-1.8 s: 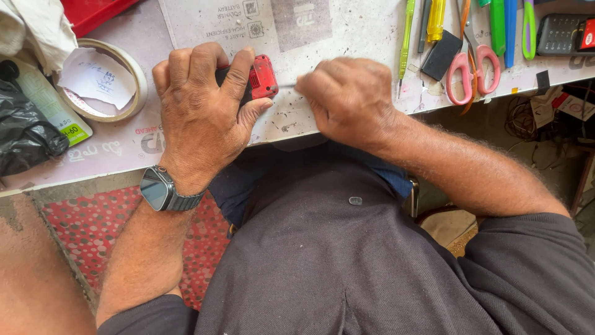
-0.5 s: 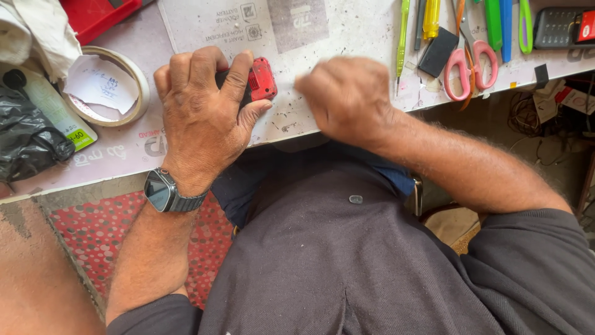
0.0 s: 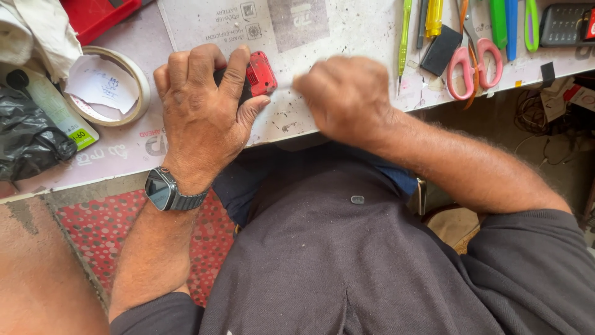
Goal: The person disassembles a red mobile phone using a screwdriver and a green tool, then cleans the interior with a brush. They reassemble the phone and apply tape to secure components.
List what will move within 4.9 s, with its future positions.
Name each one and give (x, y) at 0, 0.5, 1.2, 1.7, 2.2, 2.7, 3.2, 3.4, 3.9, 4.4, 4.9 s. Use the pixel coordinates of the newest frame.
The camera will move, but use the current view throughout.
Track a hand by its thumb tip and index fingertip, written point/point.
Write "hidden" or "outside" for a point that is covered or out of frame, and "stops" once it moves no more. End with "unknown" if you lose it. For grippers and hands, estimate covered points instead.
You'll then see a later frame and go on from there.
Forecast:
left hand: (269, 104)/(242, 53) (266, 104)/(240, 53) (266, 108)/(238, 58) (265, 108)/(236, 58) (261, 108)/(234, 57) (262, 109)/(234, 56) (260, 110)/(233, 58) (259, 111)/(232, 59) (263, 105)/(234, 59) (264, 110)/(241, 58) (263, 112)/(240, 60)
right hand: (295, 81)/(304, 83) (294, 78)/(306, 80) (293, 83)/(304, 84) (290, 85)/(303, 86) (291, 83)/(302, 85) (290, 83)/(302, 85) (289, 87)/(298, 88) (289, 90)/(298, 89) (288, 97)/(301, 97) (280, 95)/(287, 98) (275, 89)/(288, 94)

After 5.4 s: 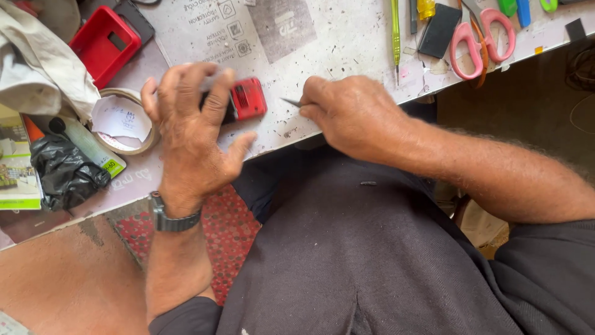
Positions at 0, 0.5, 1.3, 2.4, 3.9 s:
red and black keypad phone: (236, 100) (233, 94) (228, 87) (248, 63) (223, 47)
metal tweezers: (294, 102) (295, 95) (390, 44) stops
black phone battery: hidden hidden (219, 90) (237, 77) (248, 68)
left hand: (253, 133)/(236, 78) (253, 118)/(225, 64) (246, 110)/(193, 47) (226, 77)/(215, 36) (203, 70)/(237, 37)
right hand: (303, 113)/(311, 108) (294, 100)/(304, 91) (256, 98)/(234, 58) (261, 57)/(243, 11) (267, 97)/(262, 66)

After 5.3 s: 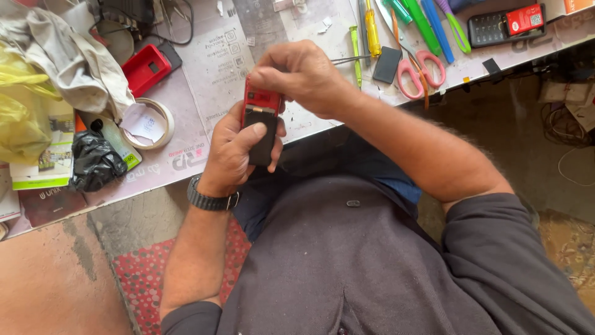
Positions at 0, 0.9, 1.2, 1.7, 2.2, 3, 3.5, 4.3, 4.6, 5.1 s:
red and black keypad phone: (262, 114) (257, 113) (264, 115) (261, 115) (259, 117) (263, 131) (244, 111) (262, 104) (263, 102) (279, 107)
black phone battery: (261, 136) (259, 134) (267, 133) (262, 134) (261, 138) (262, 148) (252, 127) (269, 119) (271, 114) (278, 120)
left hand: (261, 124)/(273, 102) (259, 119)/(268, 96) (265, 118)/(272, 97) (262, 120)/(271, 96) (264, 131)/(269, 104) (269, 146)/(270, 123) (243, 114)/(252, 100) (227, 113)/(270, 88) (260, 113)/(270, 88) (282, 127)/(284, 108)
right hand: (253, 84)/(252, 82) (264, 77)/(260, 73) (263, 76)/(262, 81) (273, 67)/(267, 74) (272, 93)/(266, 86) (288, 112)/(265, 102) (269, 140)/(264, 95) (283, 152)/(267, 108) (284, 151)/(265, 105) (286, 113)/(278, 71)

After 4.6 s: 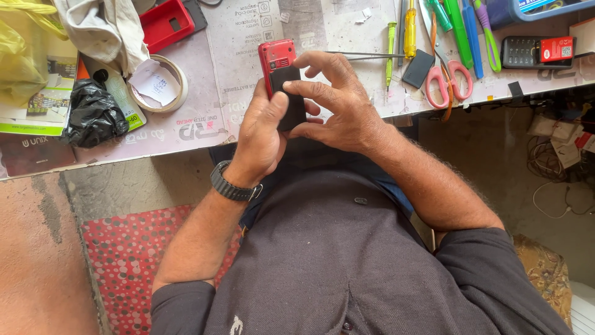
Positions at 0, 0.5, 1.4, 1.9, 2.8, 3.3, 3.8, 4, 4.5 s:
red and black keypad phone: (282, 84) (298, 92) (297, 79) (297, 81) (296, 98) (293, 113) (300, 97) (296, 80) (319, 70)
left hand: (278, 94)/(290, 72) (297, 114)/(302, 95) (272, 101)/(261, 70) (277, 106)/(262, 66) (276, 112)/(267, 93) (253, 91)/(271, 89) (284, 116)/(273, 90) (264, 98)/(273, 86) (214, 43)/(199, 32)
right hand: (292, 139)/(285, 88) (305, 100)/(303, 55) (317, 85)/(317, 59) (310, 89)/(316, 50) (304, 104)/(313, 86) (303, 117)/(291, 99) (301, 112)/(298, 90) (306, 90)/(302, 62) (319, 80)/(317, 60)

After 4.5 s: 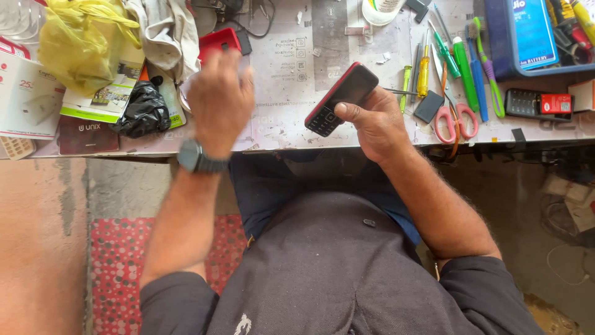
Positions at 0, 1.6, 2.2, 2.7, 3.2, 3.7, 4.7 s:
red and black keypad phone: (341, 99) (312, 111) (312, 111) (312, 111) (312, 111) (286, 107) (301, 98)
red phone back case: (218, 45) (200, 11) (236, 64) (231, 74) (213, 83) stops
roll of tape: hidden (261, 59) (316, 62) (337, 88) (383, 93) (384, 103) (348, 107)
left hand: (253, 68)/(242, 58) outside (227, 66)/(222, 64) (234, 88)/(238, 58) (333, 111)/(280, 70) (287, 98)/(276, 74) (321, 110)/(317, 99)
right hand: (340, 107)/(340, 91) (265, 39)/(270, 38) (337, 44)/(334, 54) (359, 86)/(353, 78) (404, 103)/(393, 103) (397, 114)/(387, 114) (342, 127)/(356, 107)

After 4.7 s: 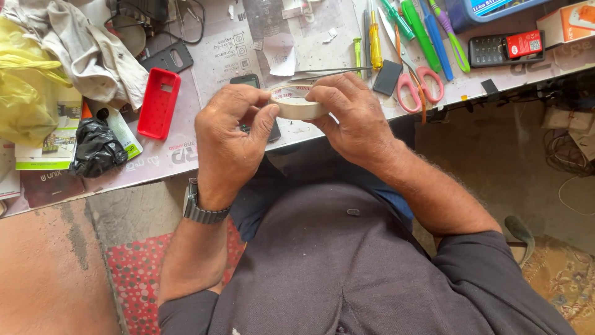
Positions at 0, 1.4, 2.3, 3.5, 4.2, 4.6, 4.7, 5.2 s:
roll of tape: (299, 100) (305, 108) (305, 114) (307, 112) (321, 124) (318, 126) stops
left hand: (274, 107)/(267, 97) (264, 104)/(271, 111) (259, 109)/(270, 119) (294, 136)/(294, 123) (291, 135)/(287, 122) (285, 132)/(284, 130) (284, 132)/(283, 132) (281, 132)/(285, 140)
right hand: (304, 117)/(312, 95) (307, 129)/(313, 106) (311, 131)/(314, 110) (311, 142)/(313, 127) (326, 149)/(338, 122) (322, 153)/(332, 128) (322, 152)/(332, 127) (327, 150)/(332, 121)

